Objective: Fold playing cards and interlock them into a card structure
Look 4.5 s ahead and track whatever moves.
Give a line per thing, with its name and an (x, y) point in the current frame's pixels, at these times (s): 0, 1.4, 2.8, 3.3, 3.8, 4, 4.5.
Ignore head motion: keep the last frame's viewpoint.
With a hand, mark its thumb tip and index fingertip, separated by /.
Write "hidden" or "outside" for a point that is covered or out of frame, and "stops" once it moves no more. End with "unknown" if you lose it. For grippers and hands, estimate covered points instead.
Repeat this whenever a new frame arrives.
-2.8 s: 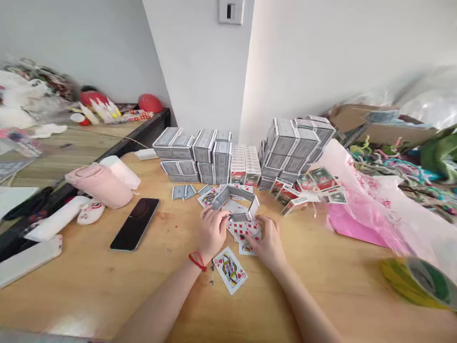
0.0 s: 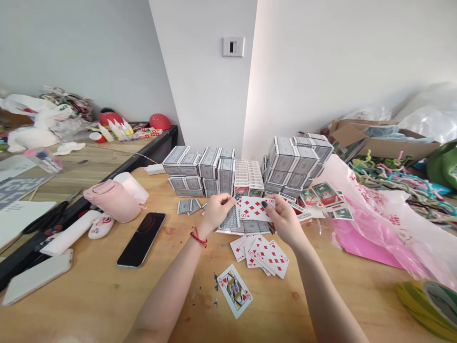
red diamonds playing card: (256, 209) (253, 215) (250, 220) stops
right hand: (264, 205)/(262, 204) (260, 212)/(258, 213) unknown

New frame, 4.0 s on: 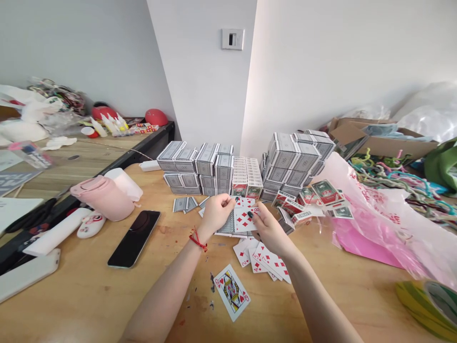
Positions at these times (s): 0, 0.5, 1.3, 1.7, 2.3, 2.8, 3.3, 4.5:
chain of interlocked folded gray-backed cards: (240, 232) (240, 233) (239, 234) (237, 231) (244, 226) (249, 223) (257, 218) (254, 220)
red diamonds playing card: (246, 219) (245, 220) (244, 221) (248, 216) (250, 207) (250, 206) (243, 209) (248, 219)
left hand: (236, 200)/(226, 210) (236, 200)/(227, 210) (236, 202)/(227, 211) (235, 198)/(235, 208) (239, 204)/(230, 211) (239, 203)/(234, 212) (237, 197)/(235, 210) (248, 211)/(238, 219)
right hand: (251, 214)/(250, 216) (248, 213)/(247, 216) (244, 215)/(244, 218) (247, 217)/(245, 210) (251, 210)/(250, 206) (245, 213)/(244, 218) (238, 221)/(243, 200) (254, 208)/(250, 219)

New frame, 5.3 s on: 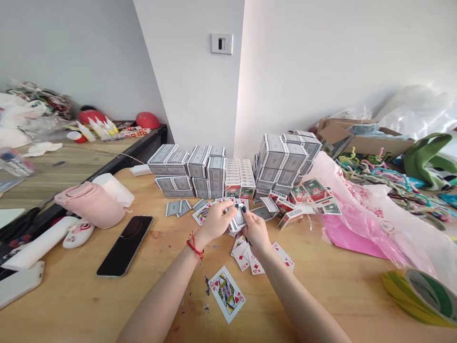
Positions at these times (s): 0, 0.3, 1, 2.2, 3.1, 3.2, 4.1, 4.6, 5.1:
chain of interlocked folded gray-backed cards: (246, 218) (240, 223) (241, 223) (239, 223) (233, 222) (232, 222) (227, 221) stops
red diamonds playing card: (238, 218) (232, 213) (227, 212) (234, 223) (231, 221) (230, 221) (228, 220) (225, 218) (226, 217)
left hand: (235, 208)/(227, 217) (230, 205)/(221, 213) (218, 194)/(219, 209) (229, 209)/(221, 220) (225, 208)/(214, 218) (224, 208)/(214, 218) (221, 207)/(210, 216) (218, 206)/(210, 215) (218, 205)/(210, 215)
right hand: (244, 208)/(241, 222) (259, 202)/(257, 208) (263, 218)/(260, 198) (241, 234)/(238, 211) (238, 232)/(235, 213) (237, 232)/(234, 212) stops

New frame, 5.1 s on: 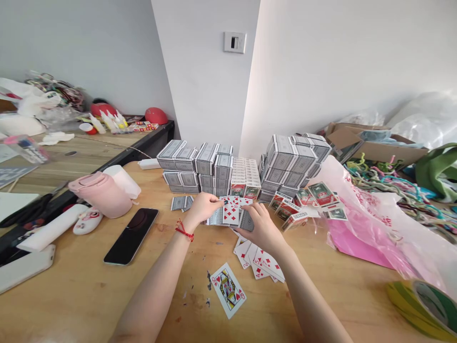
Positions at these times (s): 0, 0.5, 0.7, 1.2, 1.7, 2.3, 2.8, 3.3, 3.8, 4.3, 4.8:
left hand: (223, 202)/(215, 211) (228, 205)/(220, 215) (229, 206)/(218, 215) (228, 207)/(217, 216) (231, 210)/(222, 216) (231, 206)/(219, 211) stops
right hand: (238, 228)/(241, 209) (239, 227)/(240, 208) (239, 228)/(239, 208) (238, 229)/(237, 210) (238, 231)/(238, 211) (241, 233)/(239, 212) (240, 234)/(239, 211) (241, 236)/(239, 212) (238, 233)/(239, 210) (244, 234)/(247, 211) (246, 233)/(247, 211)

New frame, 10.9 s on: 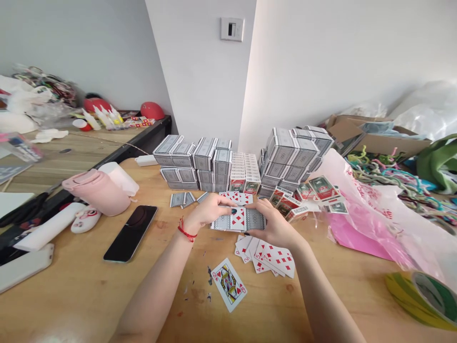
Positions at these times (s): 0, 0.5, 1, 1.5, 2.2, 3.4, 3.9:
left hand: (235, 212)/(239, 210) (235, 213)/(238, 210) (236, 211)/(239, 210) (236, 211)/(237, 209) (238, 202)/(234, 210) stops

